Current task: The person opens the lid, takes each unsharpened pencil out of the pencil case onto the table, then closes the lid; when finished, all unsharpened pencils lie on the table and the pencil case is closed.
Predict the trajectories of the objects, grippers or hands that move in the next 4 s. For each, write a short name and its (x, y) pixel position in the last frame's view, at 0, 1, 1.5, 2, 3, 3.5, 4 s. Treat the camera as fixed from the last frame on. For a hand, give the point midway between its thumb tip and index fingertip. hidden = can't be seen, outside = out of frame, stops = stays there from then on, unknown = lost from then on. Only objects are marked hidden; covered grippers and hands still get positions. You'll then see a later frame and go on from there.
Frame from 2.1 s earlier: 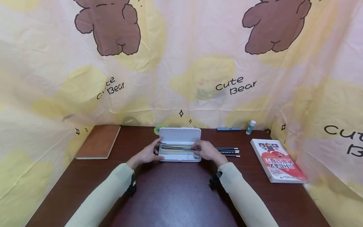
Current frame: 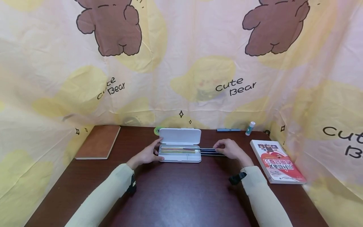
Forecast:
black pencil: (201, 149) (219, 155) (219, 156) stops
right hand: (218, 149) (236, 157) (235, 158) (231, 154) (203, 149) (198, 152) (196, 153)

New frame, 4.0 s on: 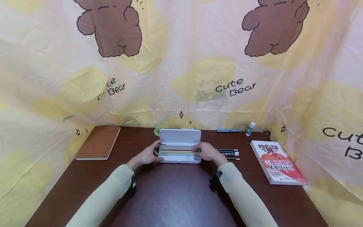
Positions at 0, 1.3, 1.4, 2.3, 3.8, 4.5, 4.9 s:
teal pencil: hidden (178, 152) (180, 152) (209, 149) (220, 157) (220, 160) (221, 162)
right hand: (196, 153) (196, 153) (197, 153) (224, 150) (238, 160) (238, 160) (230, 152)

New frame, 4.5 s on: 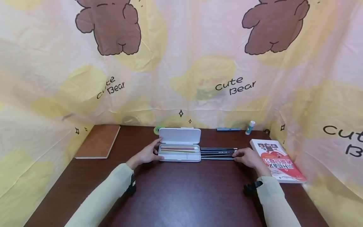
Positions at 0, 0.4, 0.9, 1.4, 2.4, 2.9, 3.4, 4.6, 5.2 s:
yellow and black striped pencil: (178, 150) (178, 150) (178, 150) (178, 150) (177, 149) (178, 149) (189, 148) (219, 154) (219, 158)
right hand: (237, 158) (230, 151) (211, 148) (197, 152) (195, 154) (196, 152) (207, 149) (239, 156) (236, 157)

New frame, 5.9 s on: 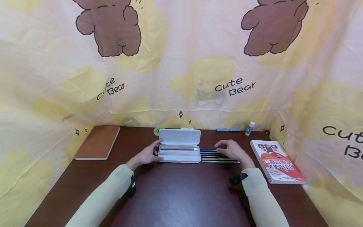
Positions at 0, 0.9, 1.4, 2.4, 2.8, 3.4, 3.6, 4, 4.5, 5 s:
pink pencil: (178, 149) (178, 149) (178, 152) (180, 151) (189, 150) (211, 148) (216, 149) (219, 153) (219, 156) (219, 157)
right hand: (219, 148) (197, 151) (195, 154) (197, 152) (207, 150) (229, 149) (233, 151) (239, 154) (238, 158) (238, 158)

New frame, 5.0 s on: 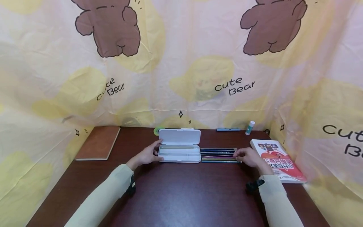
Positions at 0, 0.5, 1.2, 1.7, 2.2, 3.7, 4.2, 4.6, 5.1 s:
yellow pencil: (178, 148) (178, 148) (178, 148) (178, 148) (178, 148) (178, 152) (178, 152) (184, 151) (201, 152)
right hand: (239, 158) (238, 158) (224, 150) (209, 149) (196, 151) (194, 154) (195, 153) (201, 151) (218, 152)

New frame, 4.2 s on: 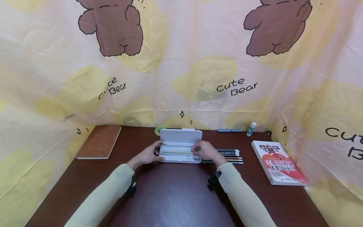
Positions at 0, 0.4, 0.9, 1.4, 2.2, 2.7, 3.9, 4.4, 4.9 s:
yellow pencil: (179, 152) (186, 152) (202, 153) (217, 157) (221, 162) (222, 164) stops
right hand: (196, 154) (202, 151) (219, 153) (233, 157) (239, 164) (238, 165) (200, 152) (195, 155) (195, 155)

